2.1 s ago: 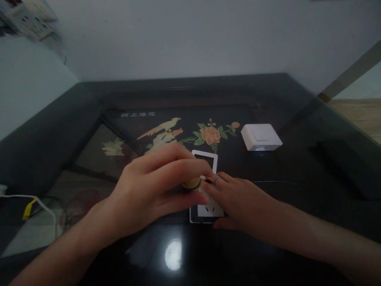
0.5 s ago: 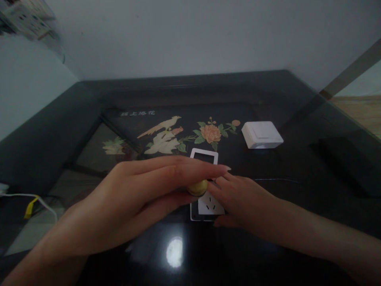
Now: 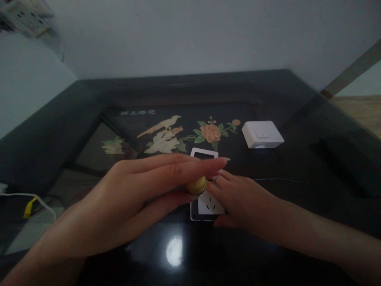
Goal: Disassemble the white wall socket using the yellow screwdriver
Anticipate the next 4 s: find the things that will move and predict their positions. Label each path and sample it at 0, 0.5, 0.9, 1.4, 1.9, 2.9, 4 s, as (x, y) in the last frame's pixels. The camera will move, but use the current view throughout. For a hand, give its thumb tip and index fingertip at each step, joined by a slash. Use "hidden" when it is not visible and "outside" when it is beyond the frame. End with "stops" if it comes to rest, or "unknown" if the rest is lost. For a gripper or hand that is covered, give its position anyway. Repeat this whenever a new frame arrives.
yellow and black screwdriver: (196, 187) (193, 191) (192, 182) (191, 178) (192, 179) (189, 184) (197, 189)
left hand: (191, 188)/(227, 165) (183, 196)/(223, 170) (185, 190)/(220, 161) (183, 184)/(215, 163) (186, 186)/(218, 166) (181, 186)/(219, 157) (197, 191)/(212, 176)

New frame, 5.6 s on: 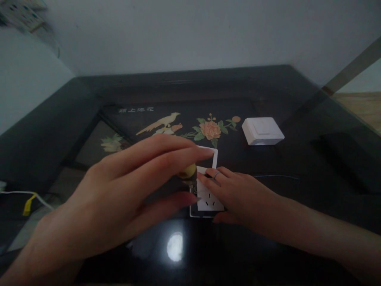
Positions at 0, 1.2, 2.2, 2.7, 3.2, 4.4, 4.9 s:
yellow and black screwdriver: hidden (177, 180) (168, 184) (170, 189) (162, 185) hidden (176, 179)
right hand: (214, 217)/(199, 176) (215, 218)/(197, 175) (217, 216)/(197, 175) (216, 216)/(197, 175) (217, 216)/(198, 176) (216, 218)/(201, 183) (216, 217)/(197, 175)

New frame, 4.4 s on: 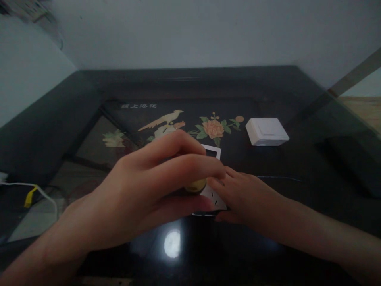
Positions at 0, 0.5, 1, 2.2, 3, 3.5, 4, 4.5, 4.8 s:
yellow and black screwdriver: hidden hidden hidden (157, 133) (173, 138) (178, 146) (176, 146) stops
white socket panel with dark rim: (212, 195) (212, 195) (212, 195) (212, 195) (212, 195) (212, 195) (212, 194) (218, 191) (234, 174)
left hand: (203, 195)/(223, 174) (197, 183)/(220, 164) (183, 193)/(223, 153) (156, 135)/(156, 118) (171, 141)/(175, 132) (175, 149)/(183, 137) (193, 167)/(199, 153) (200, 191)/(205, 164) (223, 161)/(227, 145)
right hand: (217, 216)/(204, 182) (217, 216)/(200, 174) (218, 215)/(200, 173) (220, 215)/(201, 175) (216, 210)/(197, 175) (217, 211)/(195, 180) (220, 209)/(201, 185) (227, 206)/(210, 184) (244, 189)/(227, 167)

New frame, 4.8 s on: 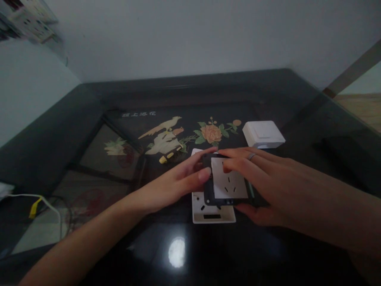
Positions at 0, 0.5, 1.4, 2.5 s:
white socket panel with dark rim: (229, 179) (214, 177) (200, 173) (200, 170)
left hand: (215, 168)/(222, 151) (206, 168)/(217, 166) (201, 159)/(211, 157) (200, 157)/(207, 157)
right hand: (240, 193)/(222, 172) (227, 190)/(213, 159) (226, 173)/(215, 158) (221, 160)/(215, 164)

